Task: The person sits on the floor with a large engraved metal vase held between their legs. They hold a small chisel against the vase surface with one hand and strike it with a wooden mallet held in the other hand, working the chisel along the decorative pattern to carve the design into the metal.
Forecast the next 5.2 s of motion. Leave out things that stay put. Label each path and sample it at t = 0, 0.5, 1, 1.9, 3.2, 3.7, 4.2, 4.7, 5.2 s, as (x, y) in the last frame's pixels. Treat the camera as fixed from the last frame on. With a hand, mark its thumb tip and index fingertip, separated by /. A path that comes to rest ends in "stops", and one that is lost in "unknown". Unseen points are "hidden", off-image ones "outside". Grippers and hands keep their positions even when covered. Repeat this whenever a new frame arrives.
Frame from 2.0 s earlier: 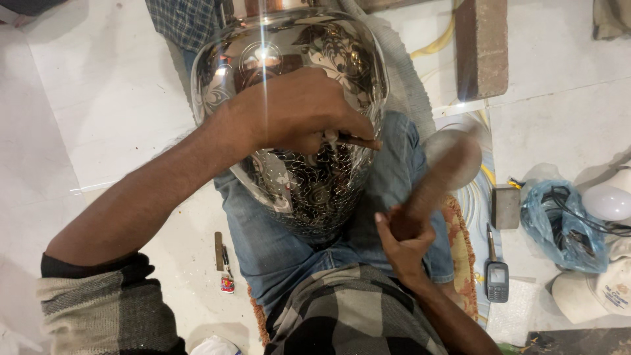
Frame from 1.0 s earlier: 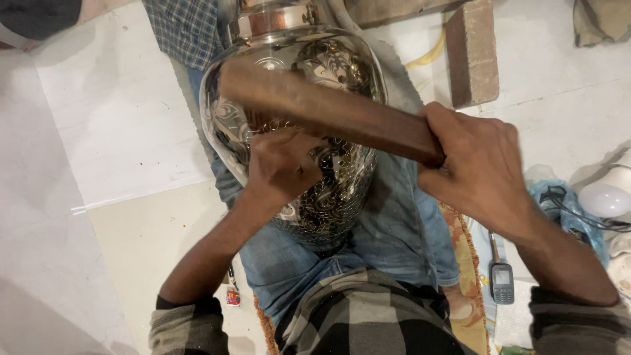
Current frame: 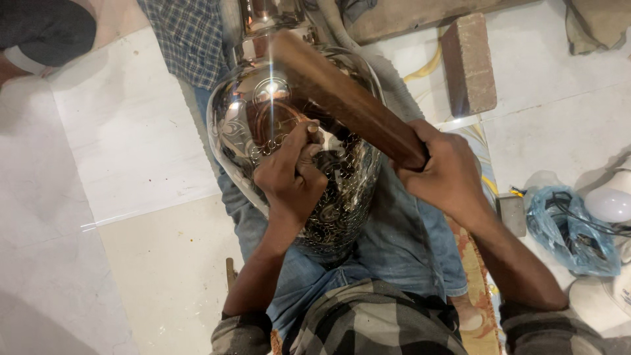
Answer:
wooden stick mallet: (350, 102) (292, 95) (320, 112) (373, 109) (429, 94) (333, 102) (359, 83) (351, 82) (317, 91)
small metal chisel: (312, 136) (306, 140) (315, 143) (342, 138) (345, 124) (317, 135) (270, 105) (298, 109) (297, 128)
left hand: (299, 147)/(305, 121) (296, 157)/(303, 128) (298, 149)/(318, 124) (308, 164)/(336, 131) (308, 136)/(346, 112) (299, 149)/(313, 113) (290, 119)/(284, 102) (294, 120)/(297, 91) (296, 126)/(304, 107)
right hand: (401, 168)/(400, 136) (427, 131)/(428, 118) (422, 148)/(431, 127) (423, 168)/(433, 145) (429, 182)/(433, 168) (423, 149)/(431, 123) (410, 160)/(415, 141) (405, 151)/(406, 127) (444, 104)/(433, 79)

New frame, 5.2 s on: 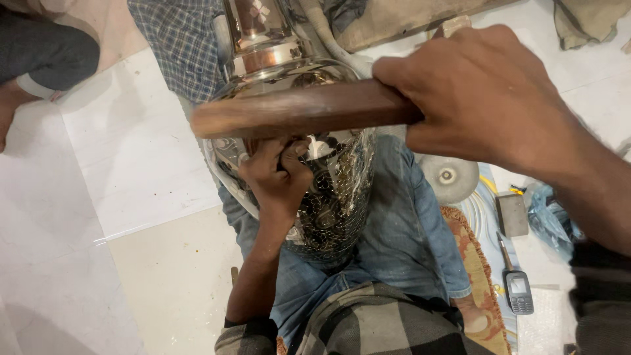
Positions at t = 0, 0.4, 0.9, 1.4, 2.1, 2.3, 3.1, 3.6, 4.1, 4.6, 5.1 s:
wooden stick mallet: (306, 109) (304, 67) (330, 66) (355, 108) (386, 170) (417, 161) (360, 109) (302, 92) (264, 50) (302, 86) (276, 62)
small metal chisel: (290, 144) (307, 123) (319, 124) (324, 135) (342, 136) (349, 139) (317, 128) (301, 133) (301, 134) (286, 122) (295, 117)
left hand: (289, 142)/(295, 124) (293, 133)/(303, 112) (298, 132)/(315, 111) (308, 150)/(337, 123) (316, 131)/(356, 127) (318, 137)/(358, 134) (303, 138)/(330, 112) (297, 158)/(297, 121) (284, 154)/(292, 126) (290, 130)/(287, 115) (295, 130)/(296, 119)
right hand: (424, 115)/(411, 93) (408, 121)/(411, 100) (413, 138)/(413, 120) (412, 173)/(412, 151) (385, 224)/(392, 205) (395, 216)/(405, 202) (429, 173)/(427, 151) (407, 138)/(413, 112) (384, 131)/(385, 110) (389, 136)/(378, 109) (395, 101)/(388, 80)

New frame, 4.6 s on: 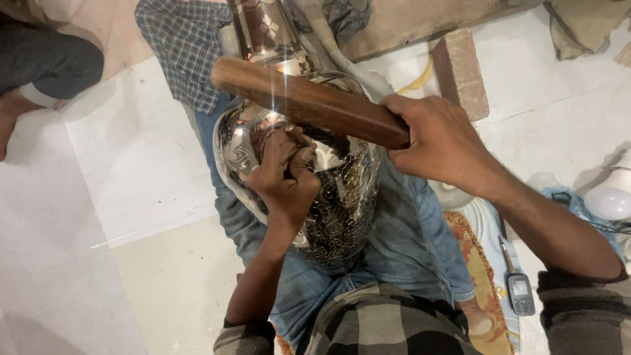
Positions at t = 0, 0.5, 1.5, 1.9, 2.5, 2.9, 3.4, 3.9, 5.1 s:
wooden stick mallet: (312, 102) (289, 81) (403, 138) (427, 136) (383, 68) (297, 42) (291, 38) (294, 118) (366, 101)
small metal chisel: (298, 137) (305, 131) (345, 132) (350, 140) (323, 124) (308, 130) (305, 145) (303, 153) (320, 125)
left hand: (301, 144)/(299, 130) (305, 144)/(306, 133) (315, 144)/(358, 123) (326, 146)/(363, 132) (309, 150)/(322, 116) (303, 152)/(309, 129) (296, 160)/(299, 131) (298, 159)/(308, 139) (301, 147)/(325, 113)
right hand: (397, 149)/(386, 123) (404, 118)/(397, 98) (400, 204)/(406, 187) (405, 196)/(414, 186) (414, 142)/(413, 116) (393, 117)/(393, 95) (373, 109)/(368, 76) (396, 140)/(385, 114) (402, 166)/(407, 149)

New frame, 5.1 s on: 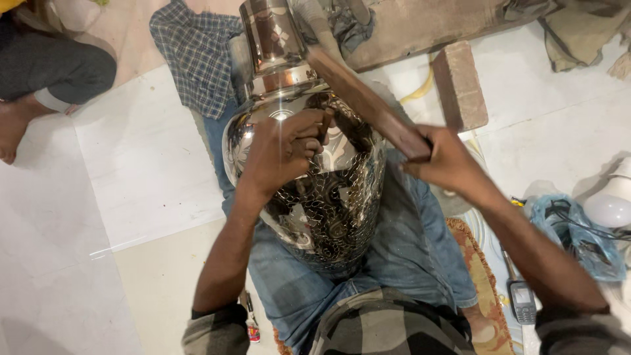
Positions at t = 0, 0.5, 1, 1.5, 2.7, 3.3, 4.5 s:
wooden stick mallet: (369, 105) (363, 111) (280, 98) (242, 91) (419, 168) (414, 190) (415, 191)
small metal chisel: (324, 125) (326, 135) (304, 141) (301, 140) (217, 191) (233, 234) (354, 124)
left hand: (306, 147)/(330, 113) (307, 147)/(332, 123) (301, 151)/(302, 130) (301, 156)/(300, 133) (234, 193)/(220, 184) (243, 232)/(232, 226) (333, 137)/(360, 123)
right hand: (404, 168)/(408, 151) (428, 160)/(427, 143) (387, 109)/(374, 82) (358, 113)/(345, 87) (394, 209)/(400, 203) (397, 226)/(403, 217) (395, 227)/(402, 217)

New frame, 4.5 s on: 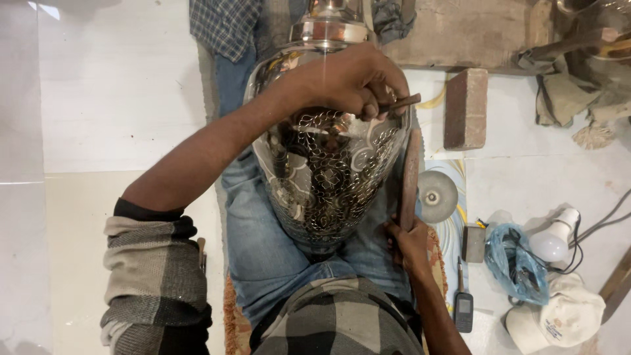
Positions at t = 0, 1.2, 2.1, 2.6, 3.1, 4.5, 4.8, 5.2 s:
wooden stick mallet: (409, 189) (443, 91) (398, 42) (415, 174) (409, 175) (321, 119) (242, 125) (269, 112)
small metal chisel: (398, 104) (377, 98) (308, 85) (203, 200) (240, 169) (295, 147) (297, 148) (301, 149)
left hand: (373, 110)/(404, 104) (358, 110)/(382, 86) (322, 88)/(319, 77) (218, 196)/(205, 186) (253, 172)/(240, 158) (300, 144)/(294, 123) (305, 147)/(302, 135) (302, 141)/(308, 122)
right hand: (382, 217)/(390, 211) (456, 168)/(453, 143) (439, 113)/(444, 86) (383, 201)/(385, 199) (377, 200)/(384, 192) (384, 188)/(384, 144) (385, 157)/(363, 126) (399, 155)/(388, 118)

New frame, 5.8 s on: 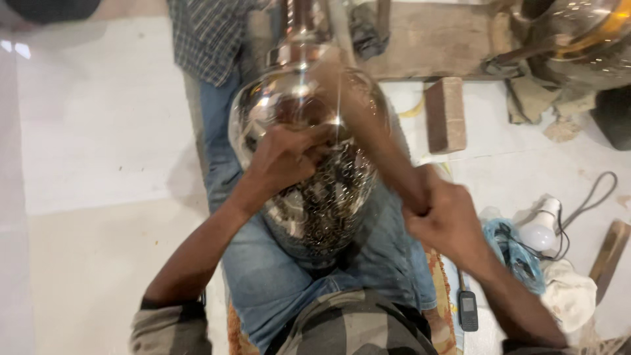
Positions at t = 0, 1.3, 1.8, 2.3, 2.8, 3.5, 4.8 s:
wooden stick mallet: (373, 133) (392, 182) (394, 177) (397, 180) (397, 179) (401, 179) (357, 207)
small metal chisel: (327, 140) (289, 124) (285, 138) (286, 143) (286, 141) (295, 139) (323, 131)
left hand: (317, 148)/(338, 132) (288, 133)/(296, 117) (285, 150)/(289, 128) (289, 152)/(292, 133) (288, 149)/(290, 130) (296, 151)/(299, 129) (307, 136)/(325, 121)
right hand: (408, 208)/(414, 182) (368, 219)/(385, 201) (373, 204)/(375, 195) (373, 202)/(377, 198) (373, 200)/(375, 196) (376, 197)/(376, 193) (341, 227)/(361, 221)

